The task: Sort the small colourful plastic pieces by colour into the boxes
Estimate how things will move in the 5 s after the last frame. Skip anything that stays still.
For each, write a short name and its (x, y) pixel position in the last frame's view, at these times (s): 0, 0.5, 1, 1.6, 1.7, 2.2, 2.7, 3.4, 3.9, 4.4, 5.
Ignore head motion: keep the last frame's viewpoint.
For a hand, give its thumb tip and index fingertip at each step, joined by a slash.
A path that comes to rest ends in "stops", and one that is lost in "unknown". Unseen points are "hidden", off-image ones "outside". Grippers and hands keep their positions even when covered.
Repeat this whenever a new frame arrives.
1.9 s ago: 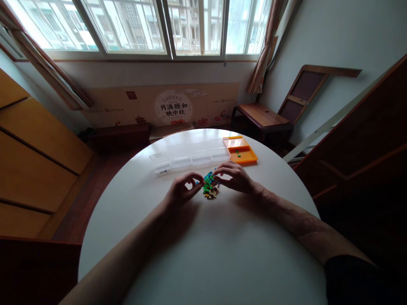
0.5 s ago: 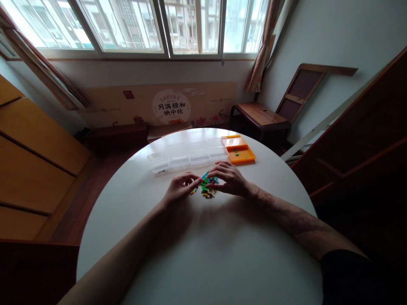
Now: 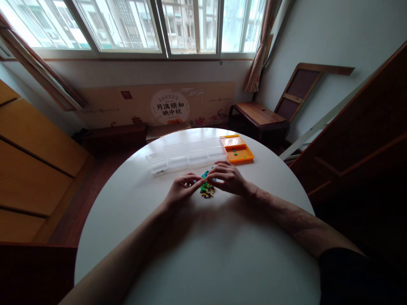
small green plastic piece: (206, 180) (234, 154) hidden hidden hidden hidden hidden hidden hidden hidden hidden
small green plastic piece: hidden hidden hidden (191, 190) (191, 190) (191, 190) (196, 181) (207, 179) (233, 152) hidden hidden
left hand: (205, 182)/(205, 182) (188, 185)/(188, 187) (189, 191)/(190, 190) (188, 190)/(192, 191) (188, 190)/(192, 191) (190, 191)/(191, 191) (196, 182)/(196, 184) (202, 183)/(202, 184) (195, 184)/(197, 182) (191, 186)/(189, 185) (195, 181)/(194, 183)
right hand: (208, 181)/(207, 182) (234, 153)/(234, 154) (229, 156)/(229, 158) (227, 159)/(226, 161) (227, 160)/(225, 161) (226, 160)/(225, 162) (211, 178)/(210, 176) (209, 181)/(209, 181) (234, 152)/(234, 151) (228, 158)/(227, 157) (215, 172)/(213, 170)

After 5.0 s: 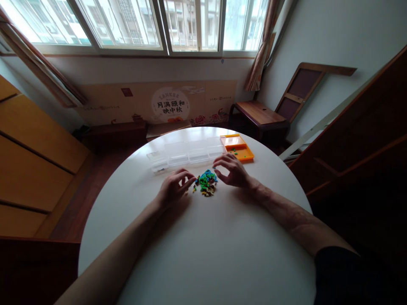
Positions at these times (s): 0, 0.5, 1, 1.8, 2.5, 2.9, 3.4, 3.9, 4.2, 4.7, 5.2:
small green plastic piece: (196, 179) (203, 182) (204, 181) (231, 154) hidden hidden hidden hidden hidden hidden hidden
small green plastic piece: hidden hidden hidden hidden (195, 179) (201, 180) (204, 182) (234, 150) hidden hidden hidden
left hand: (196, 179)/(195, 182) (203, 183)/(202, 186) (204, 184)/(204, 184) (194, 191)/(194, 190) (195, 181)/(195, 182) (200, 183)/(201, 183) (203, 185)/(202, 185) (195, 185)/(197, 184) (199, 190)/(199, 190) (199, 189)/(200, 190) (199, 186)/(199, 186)
right hand: (215, 171)/(213, 169) (206, 187)/(205, 183) (207, 185)/(204, 184) (231, 154)/(232, 152) (212, 177)/(209, 175) (206, 186)/(208, 184) (207, 185)/(205, 185) (234, 150)/(235, 152) (234, 152)/(234, 153) (230, 154)/(229, 156) (205, 185)/(205, 183)

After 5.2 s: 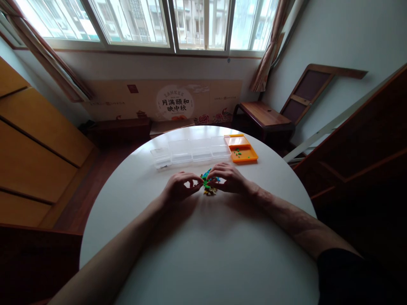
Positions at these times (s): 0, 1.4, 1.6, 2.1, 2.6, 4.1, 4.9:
small green plastic piece: (203, 181) (232, 154) hidden hidden hidden hidden hidden
right hand: (208, 183)/(208, 181) (234, 154)/(233, 154) (236, 152)/(235, 154) (229, 157)/(228, 159) (210, 184)/(209, 179) (220, 168)/(218, 169) (211, 181)/(212, 177)

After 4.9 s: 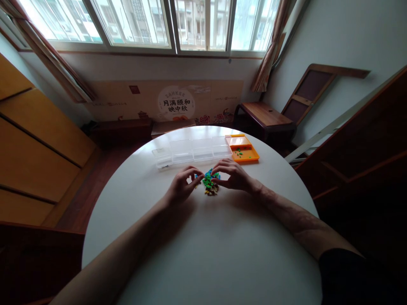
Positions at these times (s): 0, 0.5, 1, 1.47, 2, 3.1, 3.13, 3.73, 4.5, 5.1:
small green plastic piece: (204, 175) (209, 176) (238, 151) hidden hidden hidden hidden hidden hidden hidden
small green plastic piece: hidden hidden hidden hidden (207, 179) (218, 166) (221, 163) hidden hidden hidden
small green plastic piece: hidden hidden hidden hidden hidden hidden hidden (205, 181) (207, 178) (223, 160)
right hand: (213, 180)/(213, 177) (210, 181)/(210, 178) (238, 150)/(239, 152) (233, 154)/(234, 154) (211, 182)/(209, 179) (220, 168)/(220, 169) (223, 164)/(223, 165) (235, 154)/(236, 155) (208, 183)/(207, 179) (224, 161)/(224, 161)

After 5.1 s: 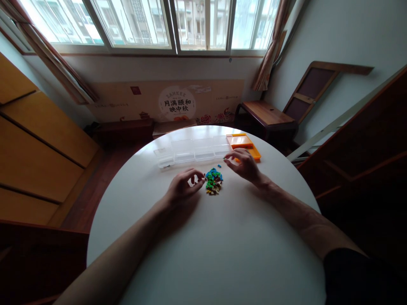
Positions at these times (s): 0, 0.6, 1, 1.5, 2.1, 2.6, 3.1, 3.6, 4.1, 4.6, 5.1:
small green plastic piece: hidden hidden (208, 185) (207, 178) (209, 180) (243, 150) hidden hidden hidden hidden hidden
right hand: (226, 160)/(226, 160) (236, 154)/(236, 155) (231, 158)/(231, 158) (213, 182)/(210, 178) (213, 182)/(211, 179) (243, 149)/(244, 148) (232, 156)/(230, 156) (228, 161)/(226, 161) (225, 164)/(223, 164) (215, 182)/(211, 180) (215, 181)/(211, 179)

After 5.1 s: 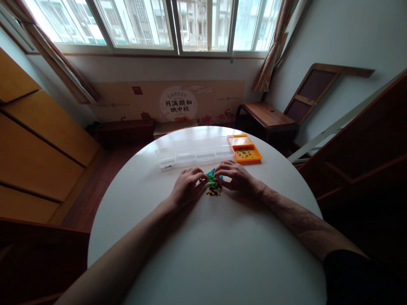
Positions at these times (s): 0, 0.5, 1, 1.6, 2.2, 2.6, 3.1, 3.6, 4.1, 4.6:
small green plastic piece: (208, 180) (211, 179) (238, 150) hidden hidden hidden hidden hidden hidden hidden
small green plastic piece: hidden hidden hidden (208, 177) (212, 180) (219, 169) hidden hidden hidden hidden
left hand: (207, 180)/(207, 182) (210, 180)/(208, 182) (203, 190)/(204, 188) (207, 178)/(206, 179) (213, 180)/(211, 182) (210, 179)/(210, 179) (212, 189)/(212, 187) (212, 189)/(213, 189) (214, 190)/(216, 191) (211, 183)/(211, 184)
right hand: (216, 181)/(212, 179) (215, 182)/(211, 181) (238, 151)/(239, 152) (220, 172)/(219, 171) (214, 183)/(213, 182) (220, 171)/(219, 172) (237, 154)/(236, 153) (232, 157)/(232, 159) (231, 158)/(231, 160) (229, 161)/(229, 163)

